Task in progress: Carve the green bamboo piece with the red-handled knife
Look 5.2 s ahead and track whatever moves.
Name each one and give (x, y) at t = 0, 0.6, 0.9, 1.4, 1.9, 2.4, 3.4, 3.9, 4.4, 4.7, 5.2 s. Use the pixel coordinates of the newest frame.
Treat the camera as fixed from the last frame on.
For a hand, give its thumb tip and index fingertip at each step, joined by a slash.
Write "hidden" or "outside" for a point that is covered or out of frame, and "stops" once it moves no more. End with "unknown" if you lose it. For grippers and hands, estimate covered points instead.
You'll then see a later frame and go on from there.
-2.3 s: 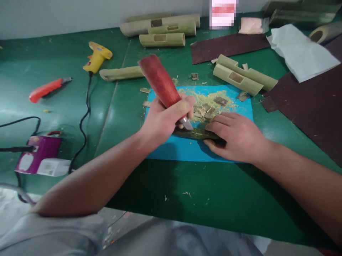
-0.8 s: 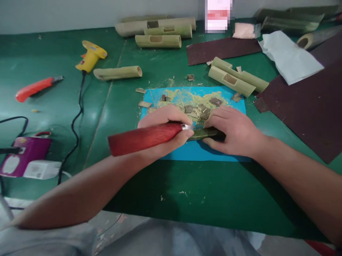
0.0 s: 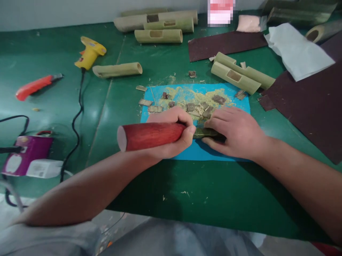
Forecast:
red-handled carving knife: (156, 135) (158, 141) (157, 141) (161, 152) (151, 140) (158, 139) (161, 131) (159, 125) (163, 126) (165, 130) (160, 126)
left hand: (195, 127)/(190, 130) (194, 131)/(194, 136) (196, 130)/(193, 136) (200, 134)/(194, 145) (189, 125)/(190, 135) (193, 128)/(192, 137) (195, 122)/(193, 130) (194, 124)/(190, 133) (195, 120)/(193, 129) (196, 129)/(191, 138) (194, 122)/(192, 132)
right hand: (203, 138)/(208, 133) (203, 137)/(208, 136) (202, 138)/(208, 137) (201, 137)/(210, 137) (200, 138)/(209, 137) (200, 138)/(207, 135) (197, 134)/(200, 132) (198, 134)/(201, 133) (198, 134)/(204, 132) (198, 135)/(208, 135) (198, 135)/(204, 134)

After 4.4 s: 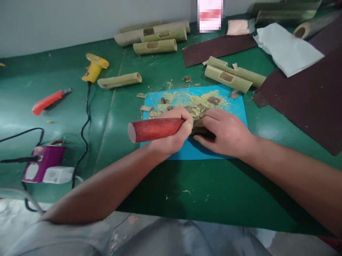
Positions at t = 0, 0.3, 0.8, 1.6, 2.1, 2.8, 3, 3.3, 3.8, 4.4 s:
red-handled carving knife: (161, 129) (164, 131) (158, 129) (155, 132) (173, 162) (179, 165) (181, 166) (180, 167) (190, 159) (194, 141)
dark green bamboo piece: (197, 128) (198, 129) (197, 129) (196, 129) (198, 128) (198, 129) (198, 129) (198, 129) (196, 124) (202, 106)
left hand: (190, 121)/(190, 130) (192, 129)/(188, 138) (190, 123)/(189, 132) (188, 122)/(188, 131) (194, 149)/(191, 144) (194, 146)/(196, 147) (194, 147)/(192, 149) (194, 147)/(191, 149) (196, 140)/(203, 141) (193, 138)/(205, 122)
right hand: (195, 134)/(202, 132) (196, 135)/(205, 135) (195, 135)/(202, 134) (196, 135)/(203, 134) (201, 132)/(202, 130) (202, 131)/(204, 131) (202, 131)/(204, 131) (201, 131)/(204, 130) (201, 127)/(205, 126) (212, 118)/(209, 107)

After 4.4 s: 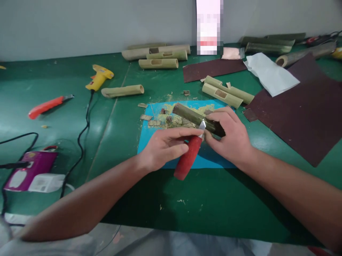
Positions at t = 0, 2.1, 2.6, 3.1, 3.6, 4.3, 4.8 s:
red-handled carving knife: (190, 151) hidden (171, 121) (178, 123) (179, 122) (178, 121) (172, 117)
dark green bamboo piece: (199, 119) (195, 128) (193, 139) stops
right hand: (207, 130)/(205, 121) (200, 135)/(199, 126) (198, 140)/(194, 137) (195, 140)/(195, 145) (196, 136)/(198, 141) (201, 133)/(203, 136) (201, 133)/(202, 136)

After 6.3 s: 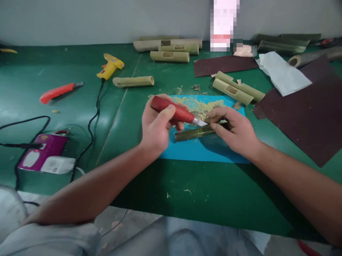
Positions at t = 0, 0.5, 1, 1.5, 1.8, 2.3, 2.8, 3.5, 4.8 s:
red-handled carving knife: (178, 112) (185, 117) (186, 118) (188, 118) (186, 118) (180, 113) (165, 107) (168, 109) (178, 112)
left hand: (174, 104)/(170, 103) (193, 116)/(188, 112) (193, 114)/(191, 115) (195, 113)/(193, 115) (191, 113)/(190, 116) (182, 107)/(182, 109) (168, 100)/(171, 101) (170, 99)/(173, 99) (183, 102)/(182, 99)
right hand: (212, 125)/(209, 118) (211, 124)/(207, 121) (210, 123)/(206, 126) (210, 122)/(205, 126) (212, 121)/(207, 124) (219, 116)/(215, 106) (207, 138)/(210, 136) (208, 135)/(207, 129) (207, 138)/(205, 134)

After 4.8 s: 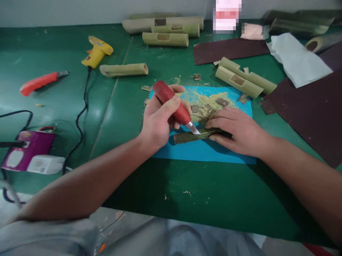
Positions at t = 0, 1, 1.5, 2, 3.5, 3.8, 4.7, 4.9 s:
red-handled carving knife: (176, 106) (182, 105) (184, 109) (182, 104) (184, 106) (182, 104) (172, 106) (172, 114)
left hand: (181, 94)/(180, 91) (188, 93)/(190, 93) (189, 93)/(191, 93) (189, 95)/(188, 89) (194, 96)/(190, 96) (192, 101)/(188, 96) (199, 111)/(188, 108) (203, 121)/(188, 115)

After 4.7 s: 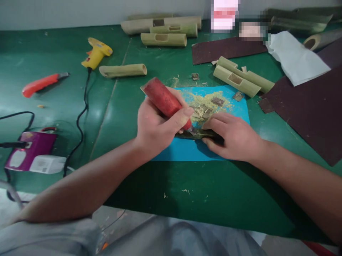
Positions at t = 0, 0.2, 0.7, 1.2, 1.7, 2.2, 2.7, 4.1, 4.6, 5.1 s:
red-handled carving knife: (169, 105) (169, 113) (170, 134) (173, 143) (167, 141) (167, 134) (167, 129) (167, 131) (167, 140) (166, 134)
left hand: (196, 110)/(185, 107) (199, 119)/(185, 114) (200, 133)/(192, 129) (203, 135)/(196, 135) (194, 131)/(196, 132) (195, 130)/(197, 137) (194, 127)/(196, 136) (194, 126)/(196, 135) (194, 131)/(197, 140) (195, 128)/(195, 138)

